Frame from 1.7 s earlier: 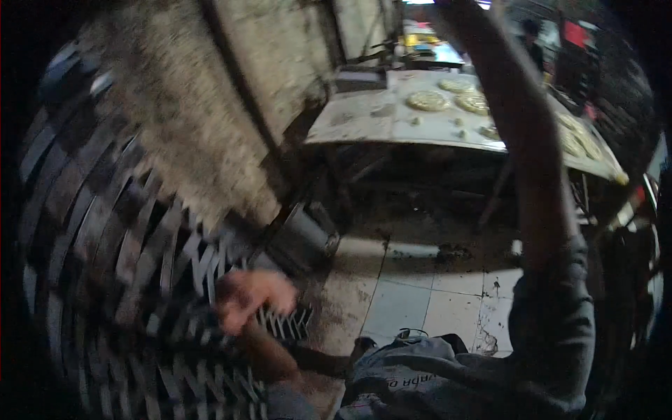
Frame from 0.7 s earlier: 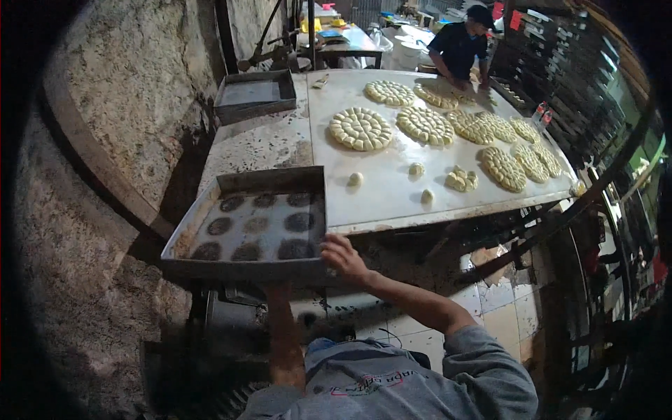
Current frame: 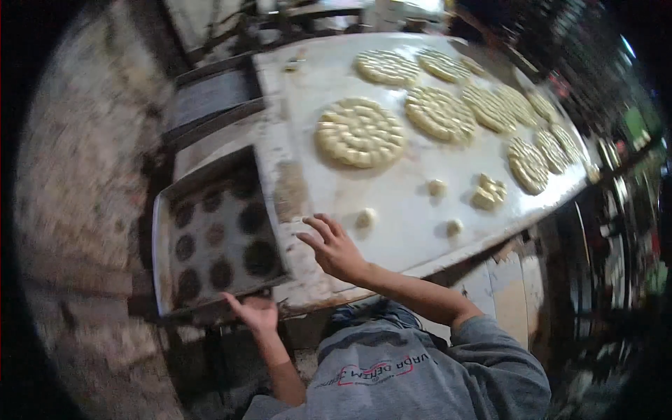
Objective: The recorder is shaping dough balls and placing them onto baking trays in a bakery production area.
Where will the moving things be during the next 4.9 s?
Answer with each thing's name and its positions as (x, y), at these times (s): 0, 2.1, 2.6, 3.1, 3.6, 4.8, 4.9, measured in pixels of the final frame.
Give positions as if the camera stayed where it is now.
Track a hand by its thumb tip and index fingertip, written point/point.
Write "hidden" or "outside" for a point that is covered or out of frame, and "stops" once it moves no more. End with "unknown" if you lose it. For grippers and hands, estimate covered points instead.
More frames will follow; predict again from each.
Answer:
square metal baking tray: (217, 236) (218, 221) stops
small dough ball: (436, 188) (436, 188) (459, 189) (415, 228) (350, 218) (376, 226) (381, 247)
small dough ball: hidden hidden (441, 204) (418, 211) (443, 209) (421, 204) (435, 221)
left hand: (221, 296)/(239, 278) (404, 236)/(396, 213) (452, 190)/(451, 185) (420, 221)/(415, 226) (360, 220)/(355, 216) (381, 222)/(380, 224) (386, 241)/(383, 241)
right hand: (318, 255)/(302, 239) (450, 228)/(458, 219) (462, 210)/(462, 206) (435, 204)/(436, 200) (437, 207)/(441, 199) (415, 203)/(416, 200) (426, 218)/(427, 214)

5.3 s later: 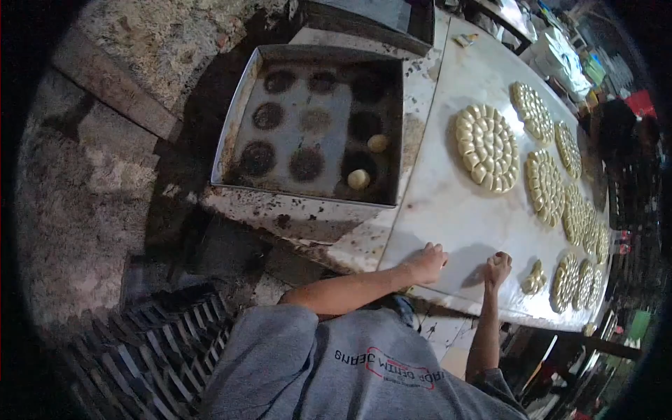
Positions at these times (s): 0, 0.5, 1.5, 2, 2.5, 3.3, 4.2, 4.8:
small dough ball: (437, 259) (330, 159) (321, 157) stops
small dough ball: (499, 261) (395, 142) (354, 135) stops
small dough ball: hidden hidden (518, 262) (459, 228) (438, 242) (445, 262) (457, 229) (440, 243)
small dough ball: hidden hidden (525, 281) (536, 292) (517, 310) (474, 271) (487, 246) (494, 272)
small dough ball: hidden hidden hidden (524, 282) (540, 296) stops
left hand: (438, 270)/(443, 259) (329, 171)/(333, 152) (523, 271)/(524, 258) (469, 238)/(469, 231) (449, 250)/(448, 241) (459, 263)/(457, 259) (470, 232)/(467, 231) (440, 255)/(443, 248)
right hand: (495, 261)/(500, 256) (396, 161)/(406, 143) (534, 289)/(536, 288) (545, 295)/(546, 295) (529, 308)/(527, 307) (477, 270)/(482, 264) (490, 244)/(493, 243) (489, 265)/(495, 263)

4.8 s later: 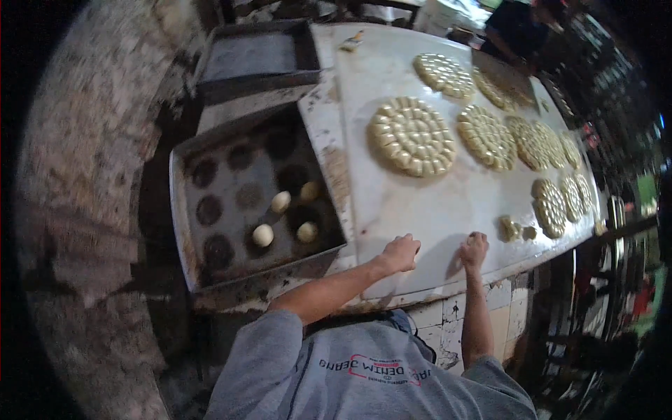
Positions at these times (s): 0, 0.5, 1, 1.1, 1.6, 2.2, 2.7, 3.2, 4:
small dough ball: (407, 251) (249, 208) (242, 208) stops
small dough ball: (474, 244) (328, 144) (296, 171) stops
small dough ball: hidden hidden hidden hidden (491, 232) (454, 254) (455, 243) (463, 249) (436, 246)
small dough ball: hidden hidden hidden hidden hidden (459, 255) (465, 257) (476, 253) (465, 240)
left hand: (411, 263)/(412, 255) (255, 222)/(244, 200) (431, 287)/(432, 267) (451, 273)/(452, 253) (497, 236)/(493, 229) (461, 260)/(455, 253) (457, 251)/(462, 233) (466, 254)/(465, 244) (441, 243)/(439, 241)
right hand: (465, 241)/(470, 237) (323, 150)/(334, 135) (474, 255)/(478, 250) (494, 262)/(500, 258) (505, 232)/(506, 232) (491, 211)/(491, 208) (475, 251)/(472, 247) (501, 232)/(499, 224) (458, 241)/(461, 235)

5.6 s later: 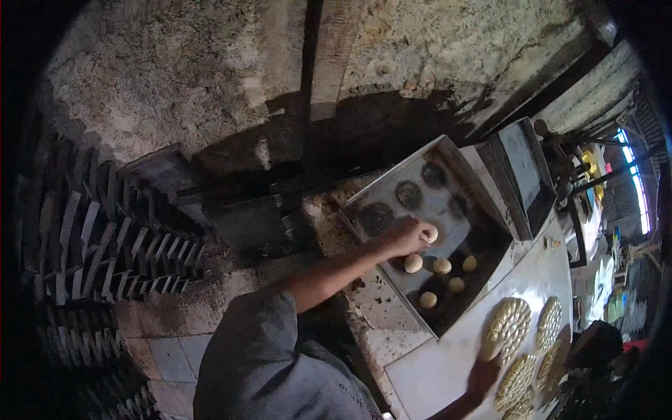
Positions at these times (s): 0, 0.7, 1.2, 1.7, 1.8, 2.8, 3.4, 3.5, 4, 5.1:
small dough ball: (490, 350) (456, 227) stops
small dough ball: outside outside outside (451, 378) (466, 382) (434, 357) (436, 362) (433, 365) (413, 198) (418, 199)
small dough ball: outside outside outside outside (467, 419) outside outside outside (492, 342) (476, 227)
left hand: (431, 249)/(427, 235) (407, 405)/(427, 392) outside (457, 373)/(456, 371) (468, 381)/(466, 380) (443, 358)/(440, 358) (438, 365)/(442, 361) (434, 370)/(439, 365) (423, 204)/(427, 191) (492, 383)/(488, 369)
right hand: (486, 354)/(500, 345) outside outside outside (472, 413)/(470, 415) outside outside outside (499, 356)/(508, 341) outside

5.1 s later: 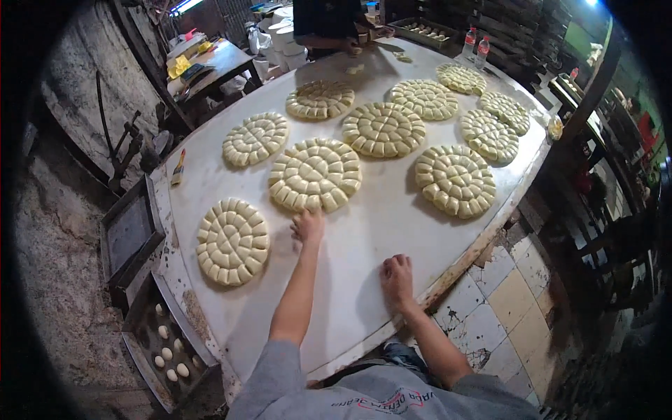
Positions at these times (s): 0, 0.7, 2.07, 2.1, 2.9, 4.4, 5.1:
small dough ball: (309, 213) (304, 335) (262, 303) (269, 303) (272, 363) (146, 336) (146, 336)
small dough ball: hidden (315, 310) (368, 219) (362, 226) (389, 251) (150, 350) (150, 350)
left hand: (310, 209)/(297, 218) (299, 334)/(297, 330) (261, 304)/(260, 305) (270, 300)/(271, 302) (264, 363)/(263, 351) (296, 273)/(293, 274) (324, 301)/(328, 293)
right hand: (380, 270)/(382, 266) (277, 242)/(285, 235) (365, 228)/(368, 223) (357, 233)/(360, 228) (389, 245)/(391, 236) (353, 181)/(358, 181) (357, 275)/(353, 270)

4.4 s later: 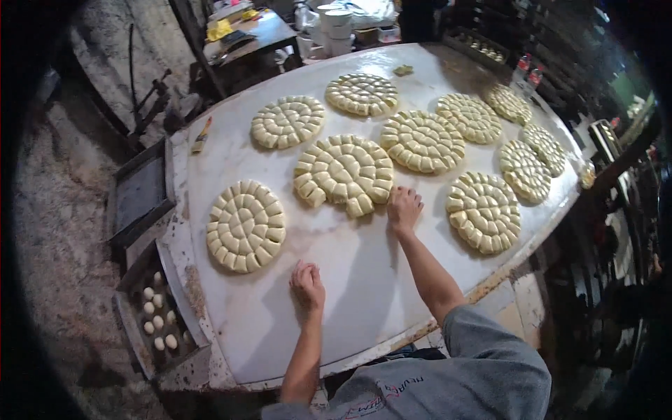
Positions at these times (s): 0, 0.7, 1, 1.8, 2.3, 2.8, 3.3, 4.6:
small dough ball: hidden (367, 289) (334, 329) (293, 298) (265, 318) (256, 333) (256, 343) (288, 355)
small dough ball: hidden hidden (345, 328) (424, 234) (435, 224) (438, 228) (438, 225) (374, 319)
left hand: (315, 271)/(312, 271) (336, 306)/(341, 297) (335, 328)/(336, 318) (295, 286)/(290, 286) (273, 306)/(272, 309) (258, 320)/(258, 321) (256, 345)/(251, 339) (290, 350)/(286, 349)
right hand: (392, 193)/(397, 193) (375, 287)/(372, 281) (337, 328)/(345, 322) (409, 238)/(414, 227) (421, 227)/(423, 224) (424, 227)/(428, 224) (431, 225)/(435, 226) (360, 318)/(361, 310)

